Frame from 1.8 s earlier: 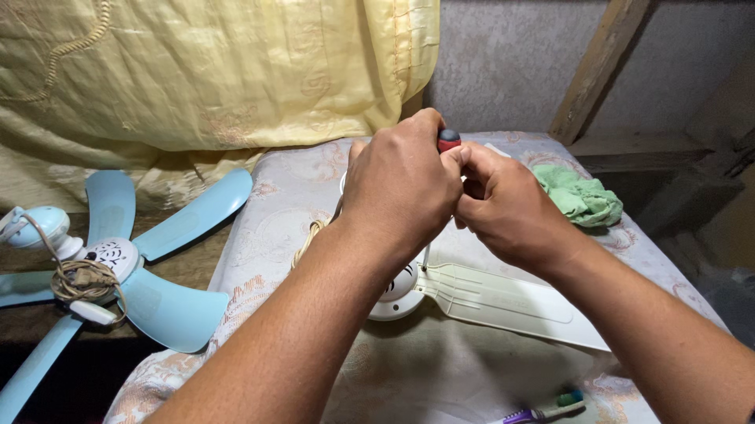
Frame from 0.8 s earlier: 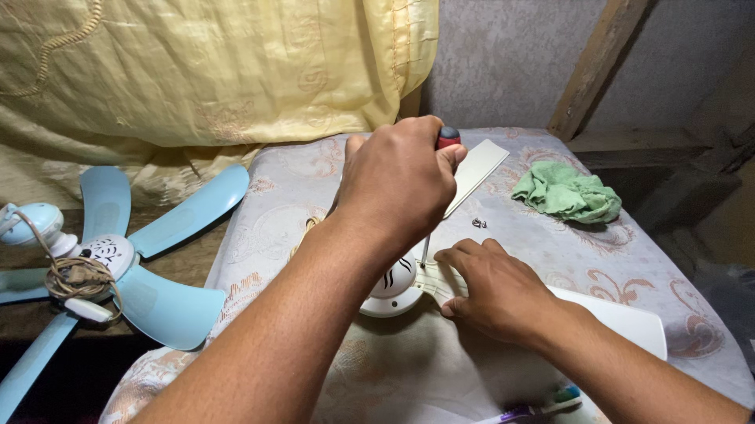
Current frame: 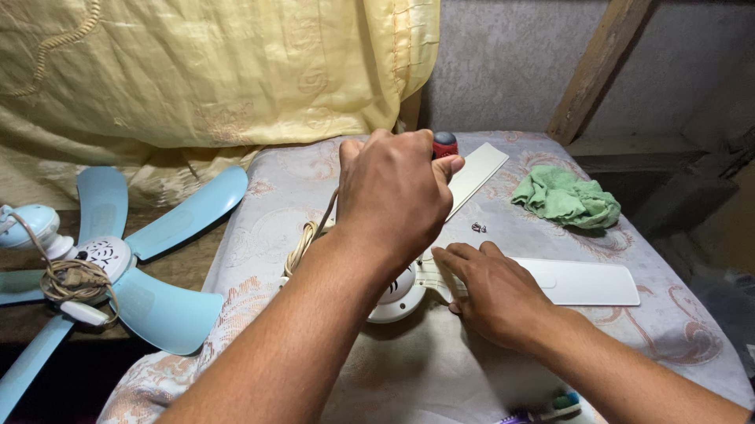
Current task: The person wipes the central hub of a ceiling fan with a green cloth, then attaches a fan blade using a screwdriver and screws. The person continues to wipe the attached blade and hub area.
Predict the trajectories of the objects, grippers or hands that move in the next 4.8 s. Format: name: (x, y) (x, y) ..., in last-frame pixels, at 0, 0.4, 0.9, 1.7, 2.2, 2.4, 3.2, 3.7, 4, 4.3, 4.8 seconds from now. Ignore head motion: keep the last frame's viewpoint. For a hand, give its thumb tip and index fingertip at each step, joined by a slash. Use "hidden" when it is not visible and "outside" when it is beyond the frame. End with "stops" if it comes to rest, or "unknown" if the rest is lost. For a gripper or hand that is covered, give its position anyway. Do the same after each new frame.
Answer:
red-handled screwdriver: (444, 151) (443, 153) (445, 157) (481, 320) stops
small metal screw: hidden hidden hidden hidden hidden hidden (484, 227) (491, 206) (467, 229) (438, 256) (425, 277)
left hand: (456, 157)/(437, 168) (459, 159)/(433, 159) (470, 150)/(436, 163) (381, 154)/(392, 159) (402, 148)/(392, 158) (408, 145)/(397, 156) (406, 150)/(403, 159) (409, 151)/(404, 157) (407, 153)/(399, 159) stops
right hand: (456, 306)/(437, 250) (435, 251)/(446, 227) (446, 195)/(433, 176) (486, 343)/(473, 318) (463, 331)/(457, 293) (463, 305)/(464, 281) (485, 237)/(490, 231) (495, 209)/(491, 210) (467, 240)/(454, 235) (439, 259)/(440, 261) (427, 277)/(430, 280)

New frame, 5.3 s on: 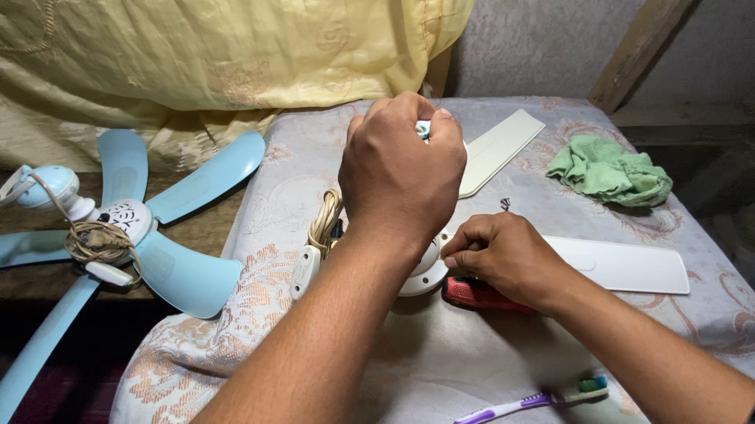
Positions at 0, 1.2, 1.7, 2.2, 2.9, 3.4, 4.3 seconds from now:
red-handled screwdriver: (498, 299) (498, 299) (483, 288) (527, 184) (517, 167) (513, 167) (521, 182)
right hand: (446, 261)/(447, 260) (493, 227)/(489, 226) (480, 304)/(483, 268) (541, 155)/(523, 163) (542, 139)/(520, 143) (533, 139)/(512, 146) (530, 182)/(521, 174)

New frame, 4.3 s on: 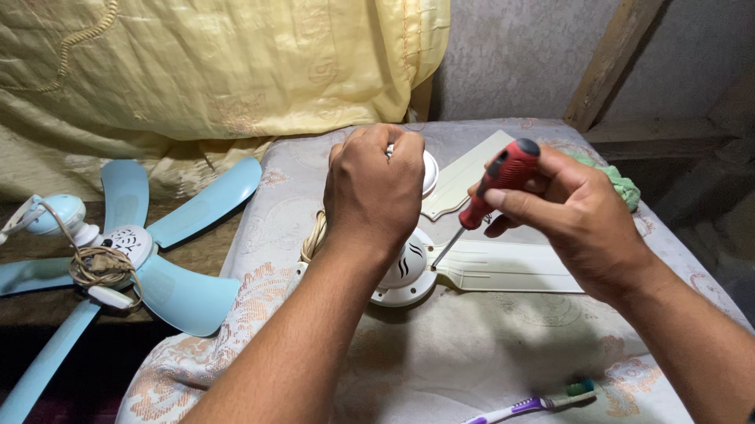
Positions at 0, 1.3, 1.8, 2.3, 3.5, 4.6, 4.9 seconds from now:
red-handled screwdriver: (488, 197) (450, 192) (449, 195) (459, 193) (469, 200) (464, 196) (471, 201)
right hand: (494, 196)/(488, 189) (454, 184)/(442, 159) (452, 182)/(441, 145) (466, 175)/(454, 145) (463, 180)/(459, 162) (484, 168)/(466, 149) (482, 173)/(469, 159)

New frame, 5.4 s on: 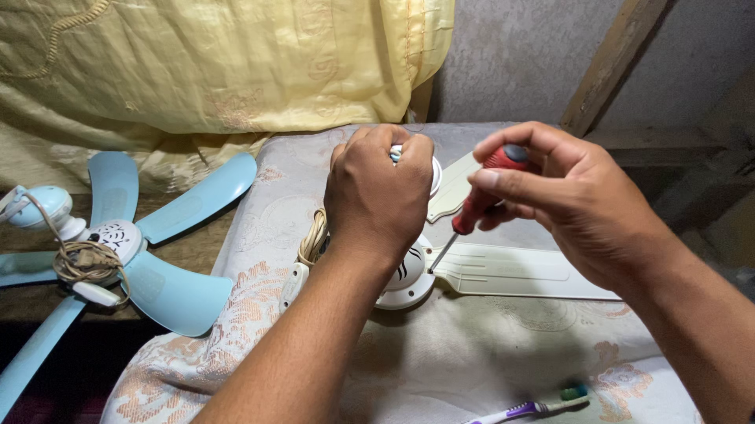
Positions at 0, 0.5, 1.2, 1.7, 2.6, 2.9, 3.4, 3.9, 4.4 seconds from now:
red-handled screwdriver: (478, 203) (477, 202) (474, 199) (465, 199) (466, 199) (470, 201) (462, 197) stops
right hand: (487, 172)/(476, 162) (487, 163)/(484, 153) (496, 167)/(466, 147) (489, 167)/(469, 140) (496, 172)/(473, 141) (478, 175)/(471, 140) (476, 169)/(456, 145) (491, 164)/(460, 143) (498, 153)/(463, 140)

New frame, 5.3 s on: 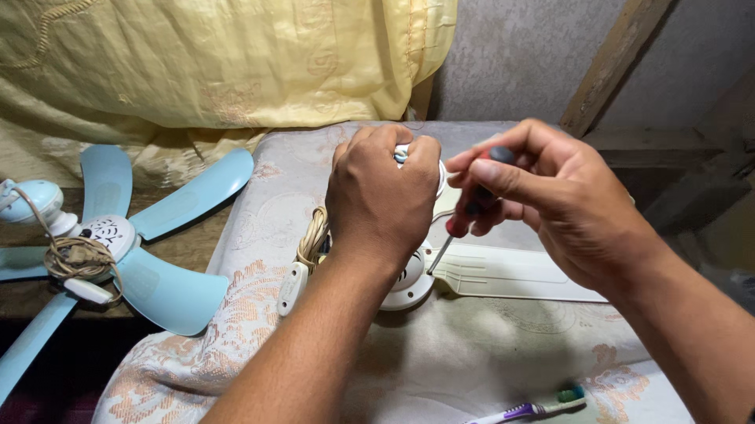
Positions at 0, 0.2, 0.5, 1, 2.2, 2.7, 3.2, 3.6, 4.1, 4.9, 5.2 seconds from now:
red-handled screwdriver: (470, 206) (476, 202) (470, 202) (466, 204) (483, 201) (490, 242) (473, 314) (453, 328) (446, 323) (443, 335) (443, 335)
white ceiling fan with one blade: (406, 271) (405, 271) (406, 270) (407, 270) (395, 258) (402, 256) (402, 256) (402, 256) (408, 259) (406, 251) (406, 250)
left hand: (421, 142)/(408, 144) (420, 142)/(408, 142) (421, 141)/(408, 143) (423, 145)/(408, 143) (413, 133)/(394, 124) (297, 167)/(304, 178) (353, 289)/(360, 307) (369, 259)/(367, 265) (403, 240)/(363, 197) (413, 221)/(399, 232) (415, 217)/(402, 224)
right hand: (484, 165)/(471, 167) (486, 155)/(474, 157) (507, 149)/(463, 145) (483, 155)/(457, 153) (489, 166)/(474, 154) (535, 184)/(533, 196) (511, 276)/(509, 287) (478, 314)/(484, 307) (469, 304)/(484, 285) (565, 205)/(589, 175) (545, 204)/(587, 183)

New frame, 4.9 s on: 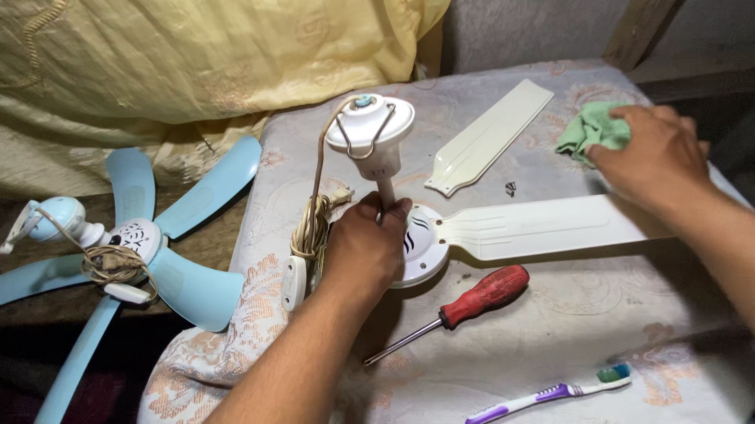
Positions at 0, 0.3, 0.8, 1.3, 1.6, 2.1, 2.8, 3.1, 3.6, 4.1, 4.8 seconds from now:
green cloth: (599, 132) (597, 131) (589, 113) (459, 228) (447, 234) (461, 249) (451, 247) (459, 260) (444, 235) (444, 232) (495, 253)
left hand: (406, 204)/(397, 214) (408, 199)/(398, 206) (410, 200)/(401, 208) (409, 208)/(404, 218) (405, 213)/(410, 210) (405, 209)/(403, 221) (402, 234)/(411, 218) (403, 233)/(407, 215) (407, 230)/(405, 211) (409, 210)/(398, 210) (408, 214)/(400, 212)
right hand: (592, 159)/(620, 120) (572, 159)/(623, 128) (605, 142)/(620, 112) (443, 257)/(450, 223) (450, 247)/(444, 224) (460, 236)/(471, 240) (452, 244)/(447, 220) (439, 249)/(461, 250) (439, 225)/(451, 213) (435, 243)/(431, 216) (492, 256)/(481, 237)

